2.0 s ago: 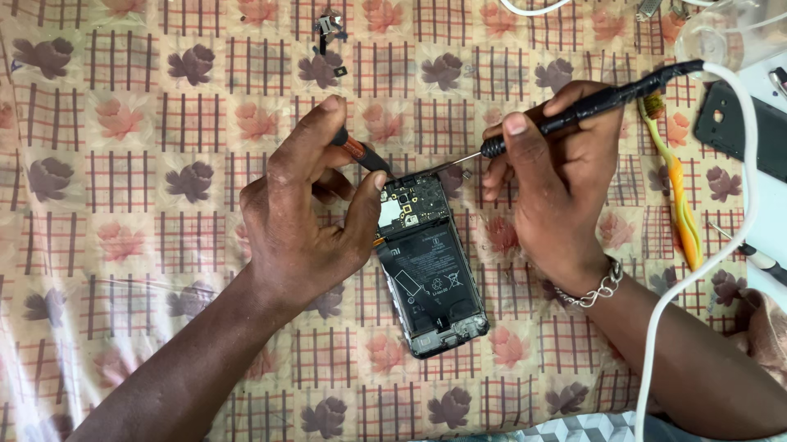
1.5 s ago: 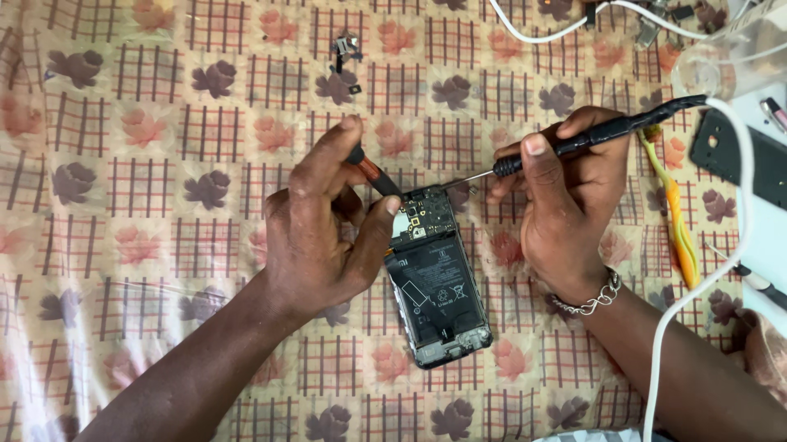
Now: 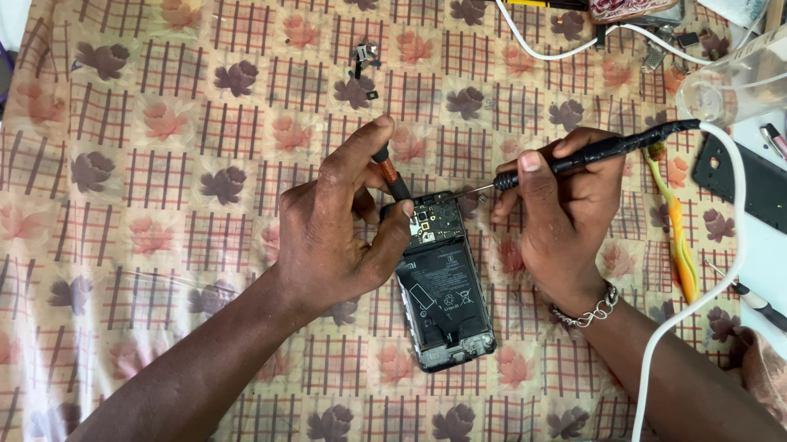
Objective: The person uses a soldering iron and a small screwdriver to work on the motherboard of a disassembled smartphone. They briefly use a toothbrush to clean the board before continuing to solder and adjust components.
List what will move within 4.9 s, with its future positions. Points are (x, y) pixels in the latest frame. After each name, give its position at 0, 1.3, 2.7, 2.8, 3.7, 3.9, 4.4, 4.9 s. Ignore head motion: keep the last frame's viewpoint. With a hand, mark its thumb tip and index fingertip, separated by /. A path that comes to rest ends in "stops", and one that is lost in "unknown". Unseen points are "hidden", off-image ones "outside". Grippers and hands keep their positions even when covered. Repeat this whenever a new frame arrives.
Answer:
black soldering iron with white cord: (566, 163) (575, 192) (564, 150) (563, 150) (565, 148) (565, 148) (559, 148) (553, 144)
small orange and black screwdriver: (391, 174) (394, 175) (386, 153) stops
left hand: (403, 197)/(376, 119) (404, 194)/(374, 123) (386, 173)/(363, 99) (390, 174)/(365, 99) (392, 172)/(362, 95) (393, 173)/(366, 93) (392, 180)/(365, 107) (396, 178)/(371, 100)
right hand: (532, 160)/(557, 157) (511, 188)/(553, 172) (538, 149)/(552, 143) (539, 148)/(553, 142) (542, 148)/(555, 135) (540, 147)/(553, 141) (536, 151)/(549, 144) (530, 152)/(551, 115)

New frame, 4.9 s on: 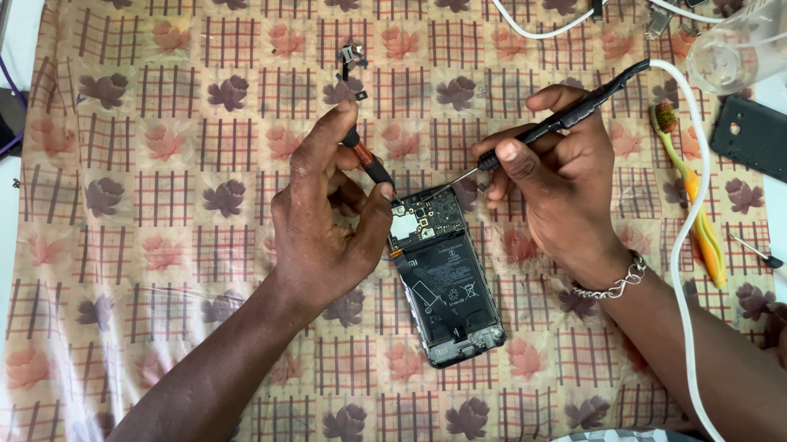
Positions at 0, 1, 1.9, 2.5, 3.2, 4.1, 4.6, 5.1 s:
black soldering iron with white cord: (536, 133) (550, 129) (578, 108) (538, 135) (530, 137) stops
small orange and black screwdriver: (368, 160) (366, 158) (355, 146) (348, 160) (345, 158) (361, 163) (354, 153) (365, 162)
left hand: (380, 181)/(339, 110) (381, 175)/(336, 106) (367, 166)/(306, 95) (340, 150)/(297, 88) (337, 152)/(293, 94) (370, 161)/(317, 105) (343, 152)/(303, 87) (364, 168)/(328, 107)
right hand: (512, 143)/(532, 103) (572, 108)/(566, 84) (598, 102)/(655, 42) (541, 123)/(587, 60) (536, 124)/(586, 58) (535, 121)/(592, 52) stops

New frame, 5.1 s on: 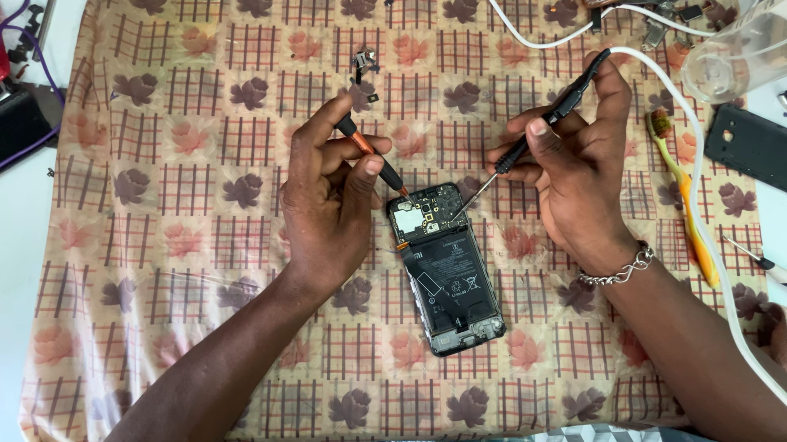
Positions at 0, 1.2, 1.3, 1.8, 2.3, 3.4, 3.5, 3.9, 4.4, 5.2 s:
black soldering iron with white cord: (531, 136) (532, 133) (533, 132) (534, 132) (538, 130) (548, 127) stops
left hand: (372, 162)/(339, 104) (365, 147)/(327, 107) (365, 147)/(327, 107) (365, 154)/(331, 101) (379, 162)/(349, 117) stops
right hand: (537, 122)/(592, 62) (536, 122)/(595, 63) (536, 122)/(596, 63) (536, 121)/(597, 63) (543, 117)/(603, 62) (556, 113)/(625, 55) (554, 113)/(623, 54) (551, 113)/(618, 55) stops

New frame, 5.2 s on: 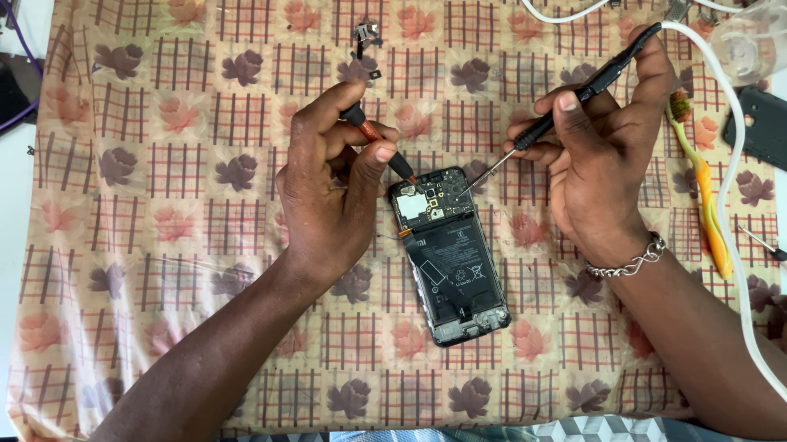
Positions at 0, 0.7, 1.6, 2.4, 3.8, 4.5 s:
left hand: (384, 145)/(350, 93) (383, 147)/(348, 92) (406, 158)/(355, 92) (397, 157)/(357, 101) (404, 164)/(362, 110) (404, 161)/(362, 110)
right hand: (565, 94)/(641, 29) (564, 91)/(638, 32) (563, 89)/(637, 32) (562, 90)/(636, 27) (561, 93)/(625, 36) (566, 93)/(636, 32)

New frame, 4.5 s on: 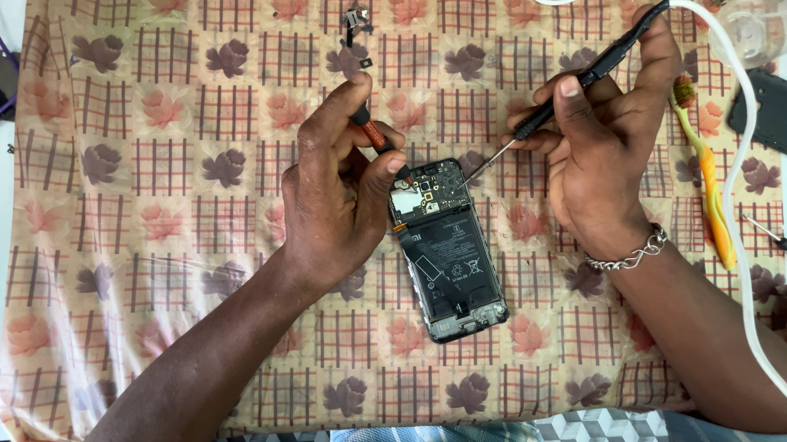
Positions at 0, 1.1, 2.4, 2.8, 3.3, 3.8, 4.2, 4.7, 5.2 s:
right hand: (567, 81)/(641, 15) (568, 81)/(641, 18) (563, 82)/(631, 15) (569, 78)/(637, 17) (566, 80)/(638, 11) (570, 81)/(638, 14) (572, 77)/(648, 15) (573, 81)/(650, 13) (586, 79)/(645, 13)

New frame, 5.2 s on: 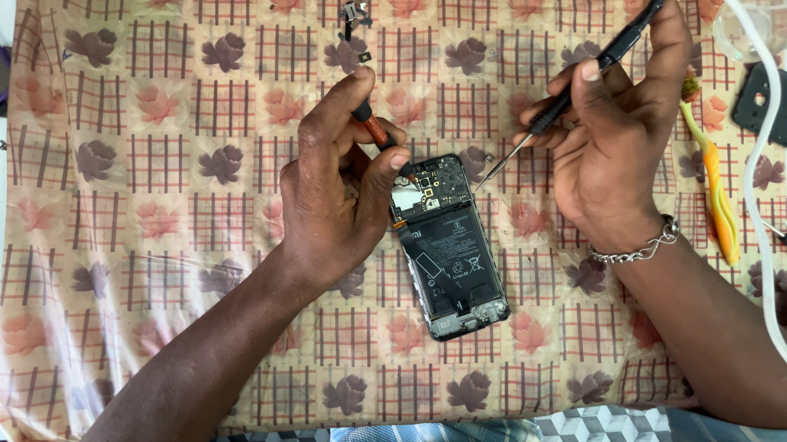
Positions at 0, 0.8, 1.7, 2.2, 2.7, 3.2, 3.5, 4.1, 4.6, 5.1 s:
black soldering iron with white cord: (575, 85) (573, 83) (577, 80) (578, 81) (579, 79) (580, 79) (580, 78) (581, 76) (678, 58) (506, 276)
left hand: (399, 153)/(355, 96) (398, 153)/(354, 97) (399, 154)/(359, 97) (407, 158)/(363, 96) (405, 155)/(363, 88) (404, 157)/(364, 96) (405, 153)/(363, 88) (410, 155)/(370, 87) (349, 134)/(354, 108) (434, 330)/(444, 273)
right hand: (590, 73)/(652, 5) (579, 70)/(676, 1) (580, 71)/outside (581, 77)/(669, 4) (578, 70)/(684, 2) (578, 75)/outside (579, 70)/outside (579, 68)/outside (644, 63)/(747, 18) (445, 285)/(439, 291)

